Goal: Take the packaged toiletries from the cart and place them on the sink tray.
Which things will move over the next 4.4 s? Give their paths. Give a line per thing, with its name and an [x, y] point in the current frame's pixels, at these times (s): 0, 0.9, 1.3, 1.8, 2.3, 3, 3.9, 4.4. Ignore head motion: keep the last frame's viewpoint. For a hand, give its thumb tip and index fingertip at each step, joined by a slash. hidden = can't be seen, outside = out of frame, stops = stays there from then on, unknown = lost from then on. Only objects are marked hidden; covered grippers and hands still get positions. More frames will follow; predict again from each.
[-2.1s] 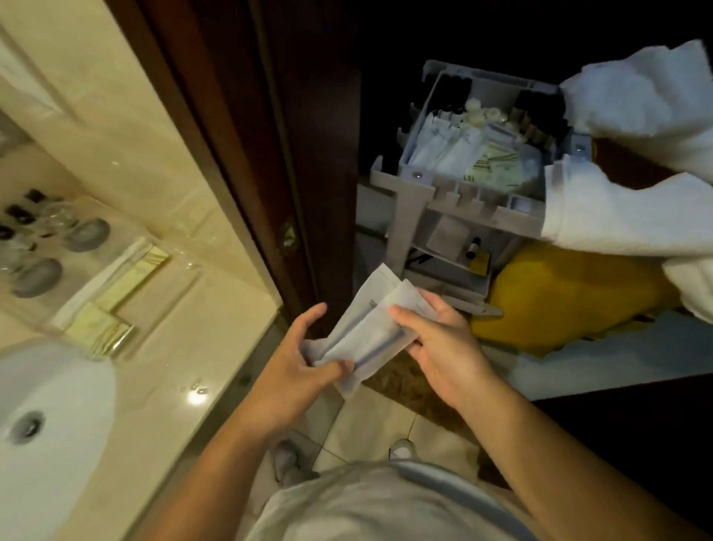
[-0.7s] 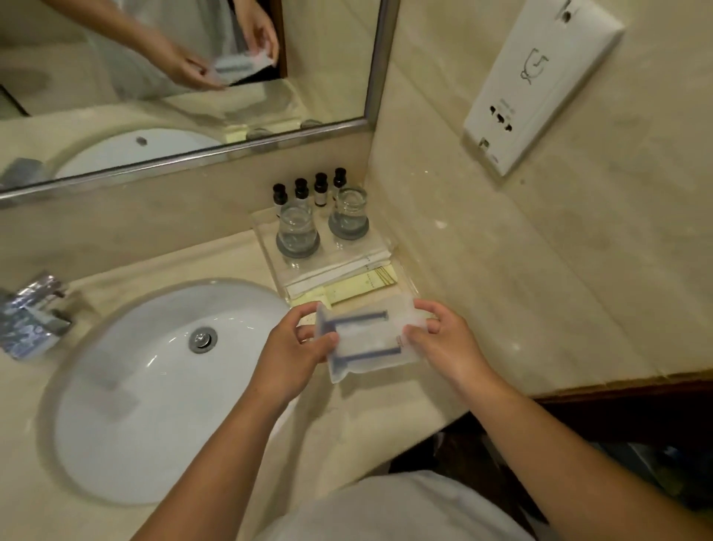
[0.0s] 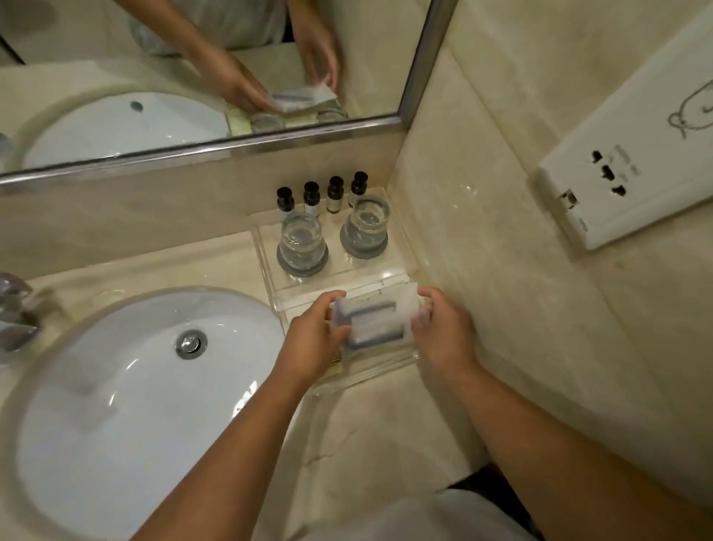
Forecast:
left hand: [349, 326]/[345, 294] [357, 312]/[350, 299] [331, 303]/[336, 312] [333, 302]/[337, 303] [367, 342]/[366, 308] [366, 387]/[360, 341] outside outside
right hand: [423, 321]/[417, 295] [387, 336]/[390, 299] [380, 337]/[391, 299] [379, 335]/[393, 296] [383, 347]/[401, 305] [401, 400]/[424, 348] outside outside

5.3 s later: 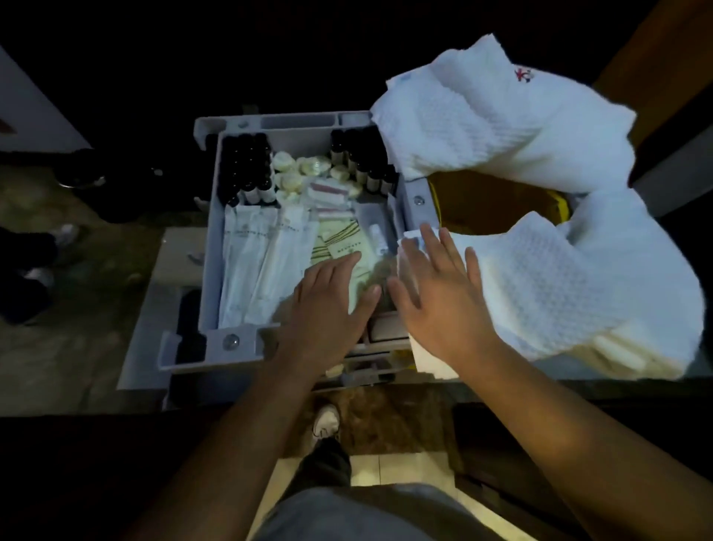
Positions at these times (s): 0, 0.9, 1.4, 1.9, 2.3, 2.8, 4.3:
cotton swab packet with red file: [329, 195] [329, 195] [329, 195] [347, 199] [339, 207] [349, 171] outside
left hand: [372, 283]/[358, 251] [399, 240]/[366, 205] [398, 244]/[379, 217] [337, 224]/[344, 188] [324, 209]/[335, 192] [326, 170]/[334, 159] outside
right hand: [394, 276]/[406, 239] [407, 232]/[401, 207] [406, 234]/[397, 214] [371, 216]/[366, 207] [362, 217]/[352, 202] [388, 165]/[391, 154] outside

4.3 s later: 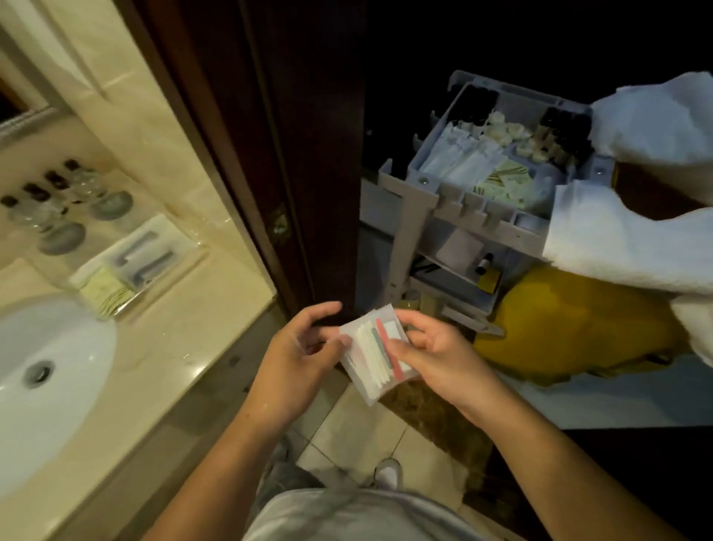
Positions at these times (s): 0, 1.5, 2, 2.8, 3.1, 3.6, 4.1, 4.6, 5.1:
cotton swab packet with red file: [375, 352] [112, 287] [130, 262] [161, 237] stops
left hand: [347, 338]/[343, 306] [90, 273]/[78, 255] [124, 253]/[116, 245] [148, 238]/[148, 223] [146, 240]/[152, 229] [113, 243]/[111, 228] [119, 296]/[123, 276] [202, 325]/[206, 291] [406, 330]/[391, 289]
right hand: [384, 336]/[381, 307] [114, 279]/[117, 250] [126, 253]/[146, 233] [160, 267]/[164, 249] [160, 268]/[166, 248] [163, 259]/[163, 232] [142, 287]/[183, 263] [231, 324]/[261, 291] [434, 324]/[448, 289]

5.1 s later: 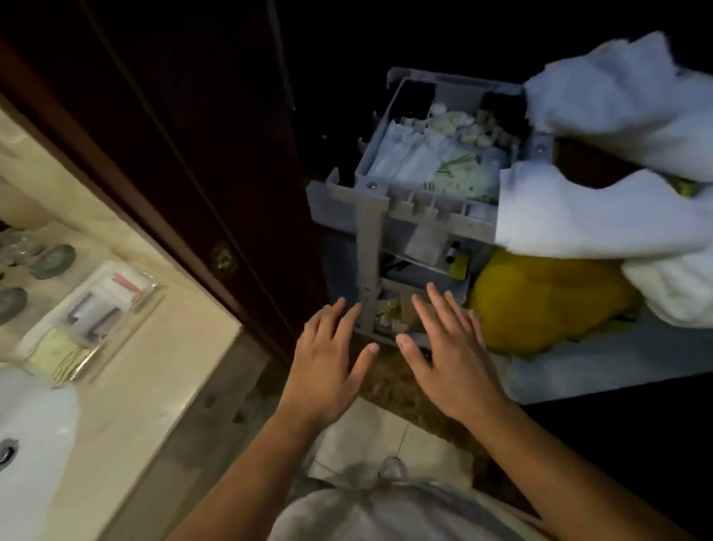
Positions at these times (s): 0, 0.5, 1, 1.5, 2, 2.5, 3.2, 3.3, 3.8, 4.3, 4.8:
small round wrapped soap: hidden hidden hidden hidden hidden [459, 105] [535, 126] [541, 143] [560, 253] [502, 336] [338, 356]
small round wrapped soap: hidden hidden hidden hidden hidden [480, 114] [556, 129] [565, 147] [588, 258] [534, 348] [379, 357]
left hand: [375, 343]/[357, 301] [478, 266]/[456, 228] [480, 164]/[472, 144] [455, 131]/[456, 115] [437, 129]/[446, 117] [458, 116]/[462, 97] [524, 144]/[545, 116] [533, 162]/[555, 135] [566, 276]/[571, 248] [507, 363]/[518, 318] [349, 383]/[351, 325]
right hand: [402, 332]/[414, 292] [501, 262]/[509, 229] [503, 154]/[517, 141] [482, 137]/[481, 130] [473, 141]/[473, 131] [472, 120]/[480, 105] [560, 136]/[557, 119] [570, 153]/[568, 134] [572, 270]/[592, 237] [503, 358]/[519, 306] [349, 380]/[357, 302]

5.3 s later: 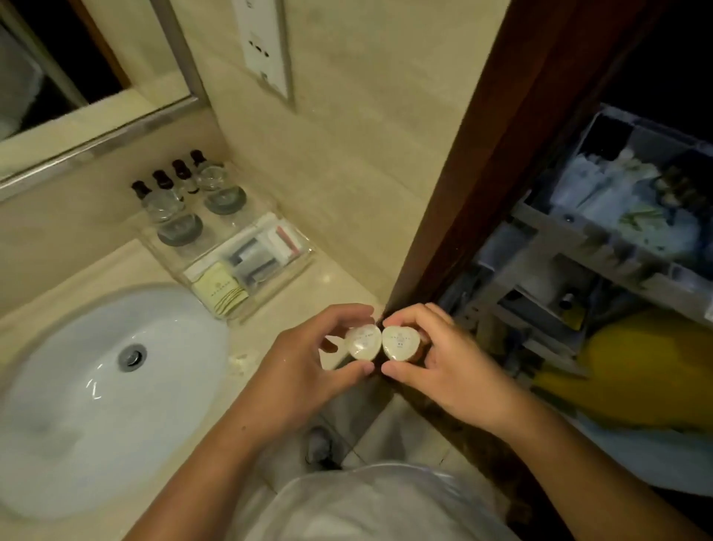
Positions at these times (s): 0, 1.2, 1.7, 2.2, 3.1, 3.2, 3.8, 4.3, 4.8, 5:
small round wrapped soap: [363, 341] [210, 298] [220, 299] [221, 305] [221, 304] [171, 255] stops
small round wrapped soap: [401, 342] [236, 273] [232, 280] [231, 286] [230, 284] [188, 243] stops
clear acrylic drawer tray: [250, 270] [250, 270] [250, 270] [250, 270] [250, 270] [250, 270] [247, 264] [237, 257] [231, 250] [228, 248]
left hand: [374, 366]/[374, 311] [215, 304]/[199, 272] [223, 303]/[215, 279] [224, 308]/[214, 291] [223, 305]/[213, 288] [216, 303]/[198, 284] [226, 310]/[200, 299] [217, 297]/[186, 287] [213, 290]/[180, 278] [211, 290]/[177, 280]
right hand: [383, 368]/[384, 331] [236, 291]/[228, 267] [234, 293]/[225, 277] [235, 298]/[225, 280] [235, 291]/[223, 276] [247, 277]/[237, 262] [273, 251]/[266, 218] [261, 249]/[255, 214] [251, 245]/[251, 213] [252, 245]/[249, 209]

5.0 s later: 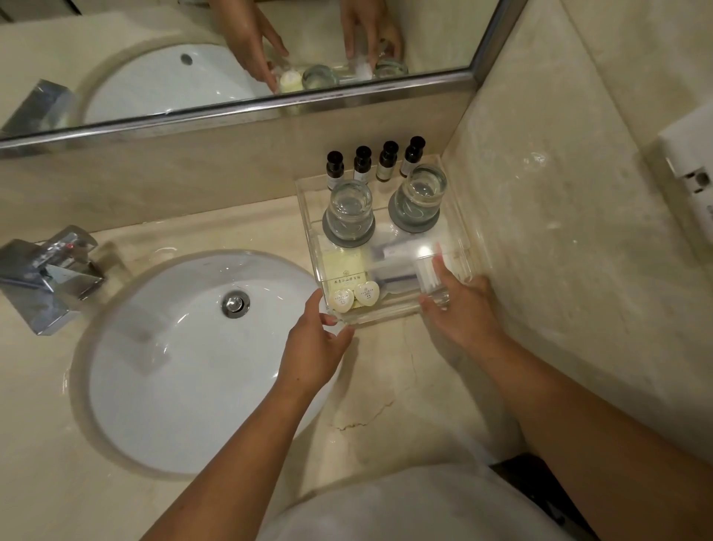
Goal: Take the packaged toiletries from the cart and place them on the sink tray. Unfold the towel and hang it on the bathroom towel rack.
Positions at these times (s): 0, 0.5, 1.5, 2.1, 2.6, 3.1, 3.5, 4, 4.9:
clear acrylic drawer tray: [389, 273] [391, 268] [385, 254] [381, 237] [379, 236] [379, 236] [379, 236] [379, 236] hidden
left hand: [352, 326]/[321, 287] [355, 342]/[365, 299] [333, 306]/[340, 262] [335, 282]/[311, 236] [348, 346]/[329, 301] [450, 480]/[447, 407] outside outside outside
right hand: [421, 292]/[441, 245] [426, 311]/[473, 272] [413, 292]/[455, 250] [403, 275]/[434, 226] [411, 347]/[432, 303] [477, 522]/[518, 443] outside outside outside

